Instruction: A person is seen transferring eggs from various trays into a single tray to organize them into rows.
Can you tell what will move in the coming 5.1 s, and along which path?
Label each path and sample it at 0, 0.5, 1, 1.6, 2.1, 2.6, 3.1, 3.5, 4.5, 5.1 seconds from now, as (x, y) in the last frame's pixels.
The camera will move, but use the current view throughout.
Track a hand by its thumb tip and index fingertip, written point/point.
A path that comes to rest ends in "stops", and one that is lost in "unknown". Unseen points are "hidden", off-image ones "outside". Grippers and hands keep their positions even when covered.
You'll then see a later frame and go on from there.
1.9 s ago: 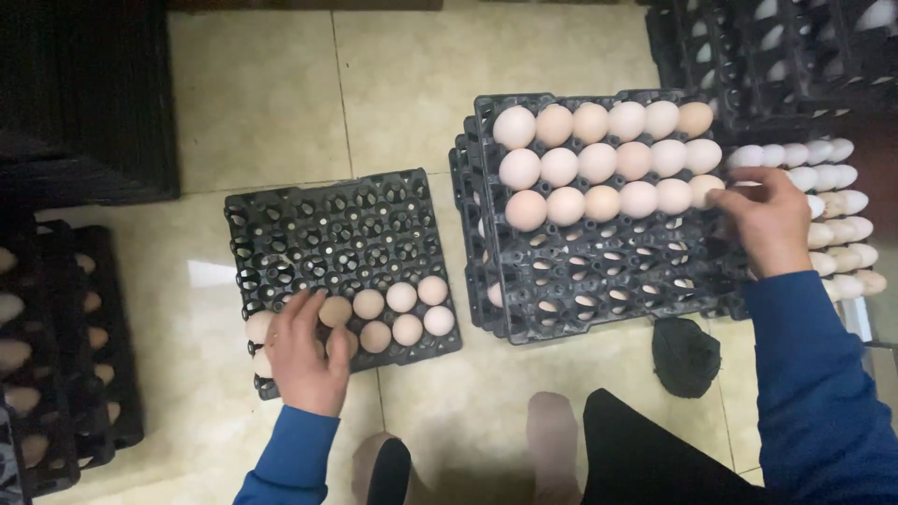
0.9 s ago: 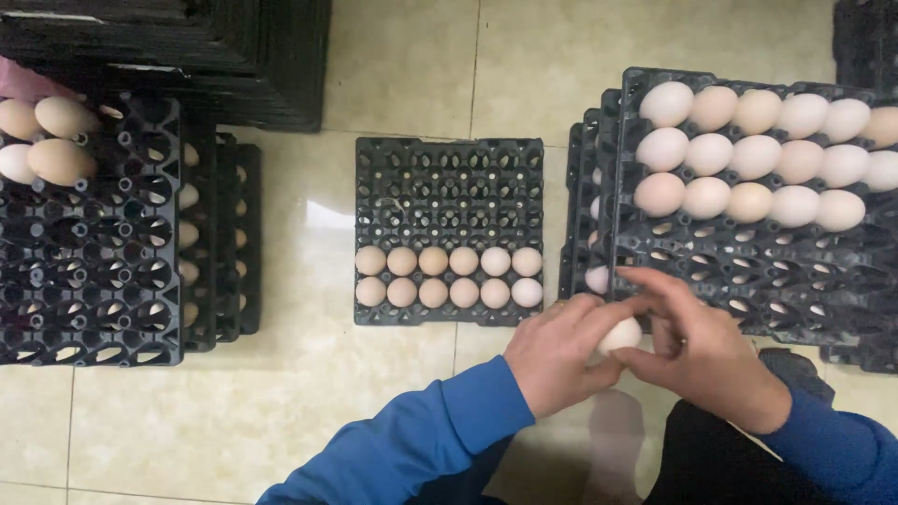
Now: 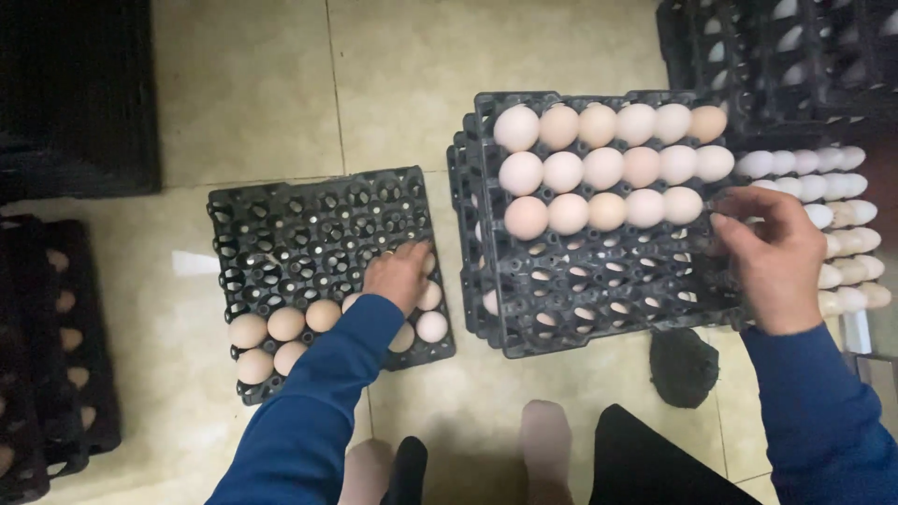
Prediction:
pale cream egg: (682, 205) (685, 201) (560, 355) (392, 266) stops
pale pink egg: (644, 209) (644, 209) (644, 209) (644, 209) (644, 209) (648, 206) (606, 298) (553, 338) (356, 276) (362, 271)
left hand: (419, 275)/(426, 250) (431, 289)/(437, 260) (552, 387)/(563, 322) (400, 278)/(391, 251) (397, 282)/(390, 261) (434, 314)/(434, 279) (542, 343)/(534, 274) (561, 373)/(546, 307) (363, 293)/(349, 263) (376, 295)/(358, 256)
right hand: (718, 218)/(735, 196) (675, 212)/(699, 188) (561, 369)/(562, 282) (587, 324)/(595, 252) (667, 235)/(695, 193) (639, 213)/(658, 191) (611, 318)/(637, 246) (577, 365)/(589, 297) (643, 304)/(648, 280) (619, 226)/(632, 201)

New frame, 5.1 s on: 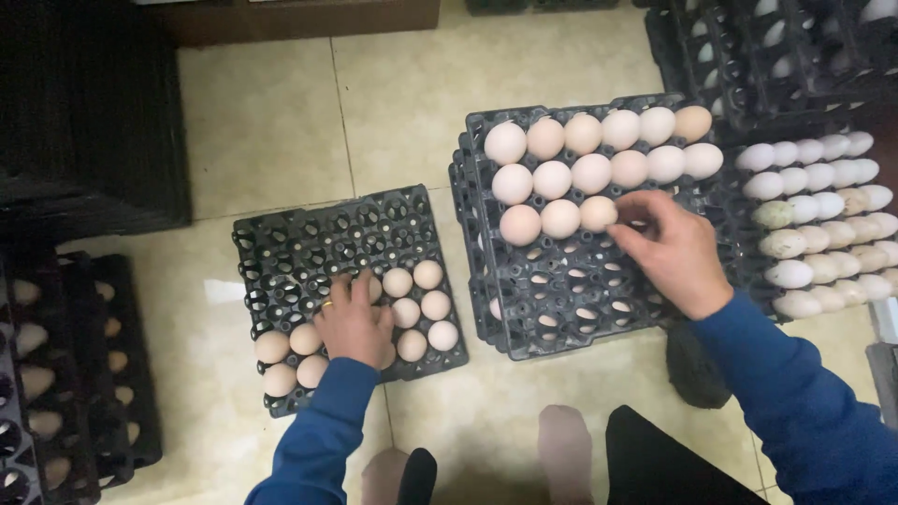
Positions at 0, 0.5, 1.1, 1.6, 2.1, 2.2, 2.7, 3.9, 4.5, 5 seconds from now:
light tan egg: (598, 213) (623, 225) (513, 351) (333, 300) (337, 299) (329, 301) stops
pale peach egg: (560, 219) (560, 219) (560, 219) (560, 219) (560, 219) (563, 220) (573, 233) (305, 302) (295, 309) (295, 309)
pinkish brown egg: (521, 224) (521, 224) (521, 224) (521, 224) (521, 224) (521, 224) (521, 224) (521, 224) (518, 222) (511, 312)
left hand: (385, 310)/(366, 274) (436, 316)/(432, 282) (506, 373)/(518, 323) (344, 314)/(328, 288) (352, 314)/(332, 282) (355, 313)/(335, 281) (424, 317)/(424, 282) (315, 312)/(297, 288) (359, 310)/(345, 281) (493, 362)/(485, 305)
right hand: (612, 229)/(622, 203) (644, 224)/(639, 205) (532, 369)/(520, 299) (558, 326)/(550, 271) (589, 235)/(595, 203) (574, 231)/(581, 204) (582, 247)/(593, 203) (550, 334)/(535, 285) (515, 237)/(527, 201) (527, 335)/(518, 266)

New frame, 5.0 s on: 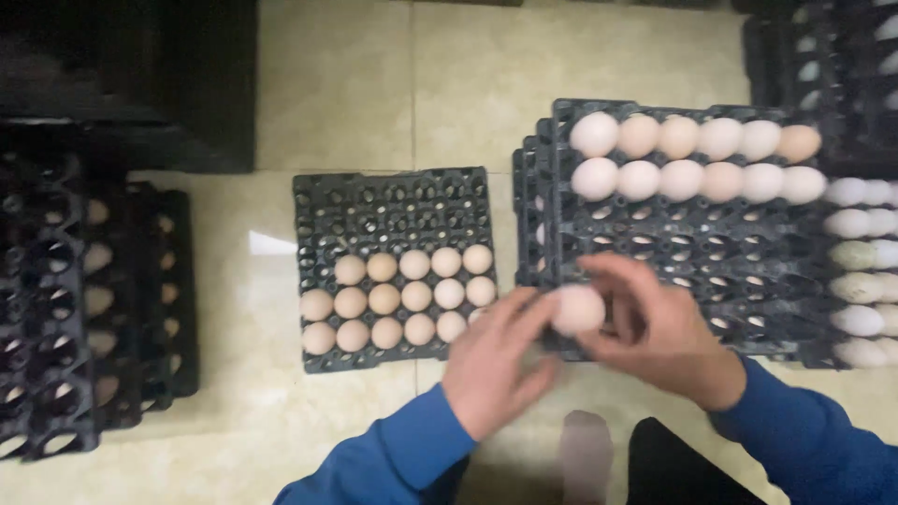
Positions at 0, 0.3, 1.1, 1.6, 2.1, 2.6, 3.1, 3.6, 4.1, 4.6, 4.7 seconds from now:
pinkish brown egg: (577, 309) (548, 358) (310, 274) stops
whitish egg: (803, 184) (803, 184) (803, 184) (792, 183) (740, 248) (575, 343) (476, 234) (472, 227) stops
whitish egg: (763, 182) (763, 182) (763, 182) (763, 182) (763, 182) (763, 182) (763, 182) (751, 182) (779, 183) (587, 268) (571, 264)
left hand: (549, 355)/(551, 297) (548, 385)/(553, 333) (323, 287)/(299, 259) (324, 286)/(302, 253) (484, 324)/(485, 279) (563, 366)/(578, 317) (469, 253)/(471, 226) (464, 241)/(466, 221) (484, 246)/(491, 216) (580, 294)/(592, 236) (562, 287)/(577, 230)
right hand: (587, 334)/(589, 262) (559, 380)/(544, 302) (750, 215)/(776, 182) (777, 189)/(803, 169) (738, 271)/(789, 203) (575, 366)/(570, 286) (684, 281)/(701, 229) (750, 193)/(780, 164) (757, 190)/(792, 163) (573, 294)/(587, 200) (561, 290)/(571, 195)

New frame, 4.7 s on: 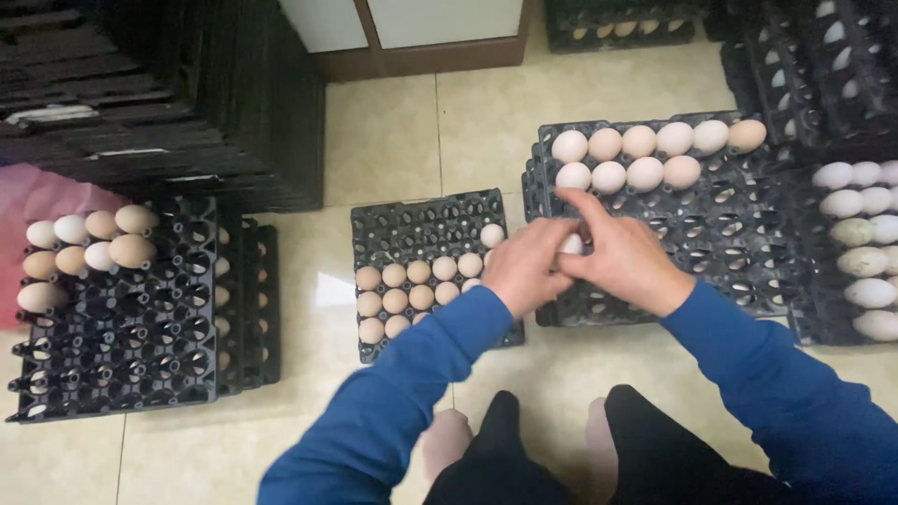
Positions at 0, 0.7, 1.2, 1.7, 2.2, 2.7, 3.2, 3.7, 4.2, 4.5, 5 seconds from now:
whitish egg: (570, 245) (472, 241) stops
pinkish tan egg: (682, 173) (690, 174) (673, 189) (571, 286) (444, 249) (448, 248) (440, 244) stops
pale pink egg: (644, 174) (644, 174) (644, 174) (644, 174) (644, 174) (655, 175) (571, 270) (420, 250) (419, 250) (413, 245) (413, 245)
pale pink egg: (608, 177) (608, 177) (608, 177) (608, 177) (608, 177) (608, 177) (608, 177) (608, 177) (608, 177) (612, 174) (561, 269)
left hand: (568, 267)/(575, 221) (475, 252)/(468, 232) (515, 260)/(508, 228) (573, 311)/(570, 266) (449, 260)/(438, 237) (449, 259)/(440, 238) (572, 303)/(566, 251) (433, 262)/(417, 239) (422, 265)/(411, 244) (454, 260)/(444, 236) (566, 299)/(572, 260)
right hand: (559, 262)/(561, 190) (679, 179)/(695, 165) (661, 200)/(691, 154) (566, 306)/(561, 237) (697, 185)/(711, 157) (650, 184)/(668, 163) (576, 293)/(577, 235) (613, 242)/(618, 194) (635, 182)/(644, 157) (612, 188)/(626, 164) (566, 291)/(560, 232)

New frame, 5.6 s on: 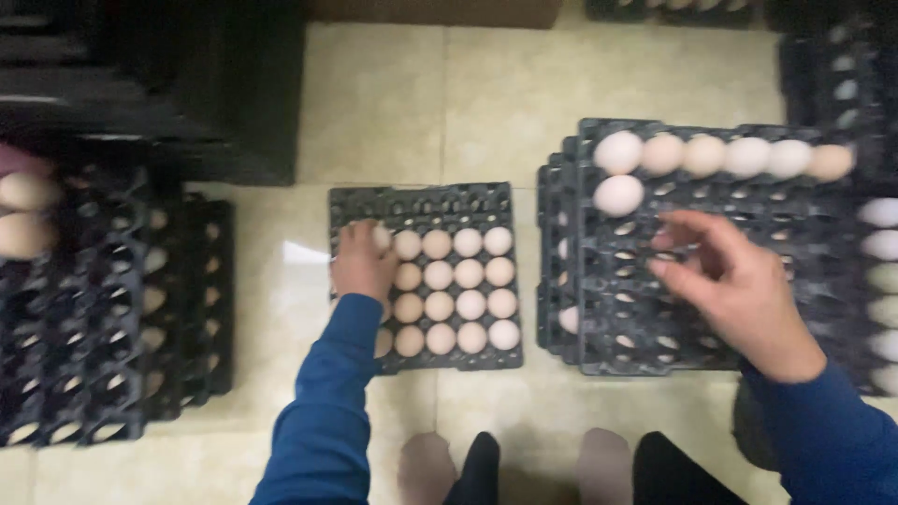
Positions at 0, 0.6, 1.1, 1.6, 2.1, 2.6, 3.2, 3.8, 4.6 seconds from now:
pale pink egg: (617, 195) (613, 190) (621, 228) (507, 299) (328, 248) (337, 248) stops
light brown egg: (831, 163) (831, 163) (831, 163) (831, 163) (831, 163) (820, 162) (644, 229) (511, 225) (489, 214)
left hand: (390, 249)/(374, 224) (381, 258)/(366, 230) (536, 308)/(535, 261) (514, 318)/(508, 278) (340, 256)/(319, 233) (348, 257)/(326, 229) (542, 290)/(540, 238) (517, 243)/(515, 207) (492, 227)/(483, 198)
right hand: (652, 273)/(661, 221) (613, 201)/(625, 170) (622, 245)/(637, 199) (560, 333)/(557, 266) (719, 186)/(746, 146) (803, 167)/(824, 148) (641, 251)/(672, 170) (611, 250)/(622, 183) (765, 173)/(782, 146)

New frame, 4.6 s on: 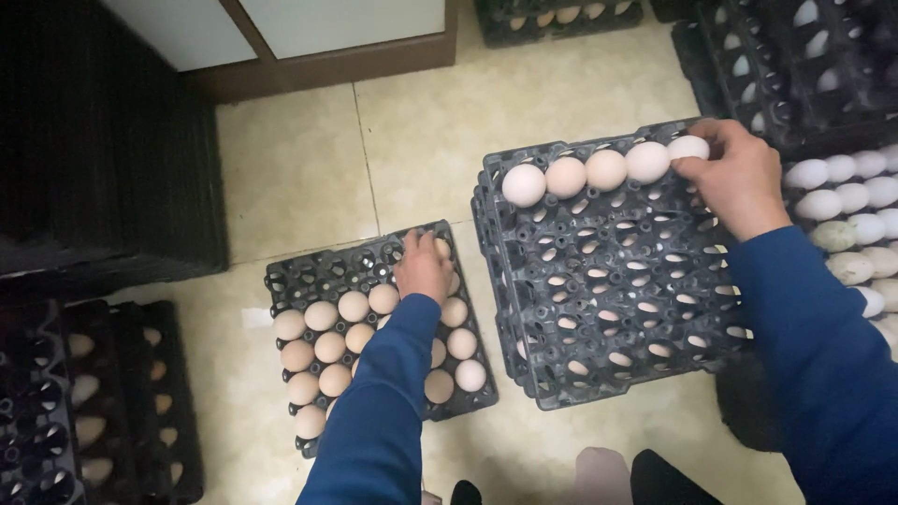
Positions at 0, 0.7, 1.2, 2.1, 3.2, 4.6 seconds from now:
off-white egg: (688, 153) (510, 268) (410, 277) (403, 262) hidden (417, 256)
pale pinkish white egg: (647, 161) (647, 161) (647, 161) (647, 161) (633, 166) (597, 251)
left hand: (446, 262)/(431, 235) (513, 293)/(507, 235) (427, 293)/(405, 250) (410, 272)/(395, 246) (512, 221)/(509, 180) (593, 275)/(582, 223)
right hand: (682, 163)/(692, 134) (507, 291)/(504, 220) (513, 297)/(506, 235) (586, 254)/(584, 209) (640, 188)/(667, 174) (580, 270)/(593, 223)

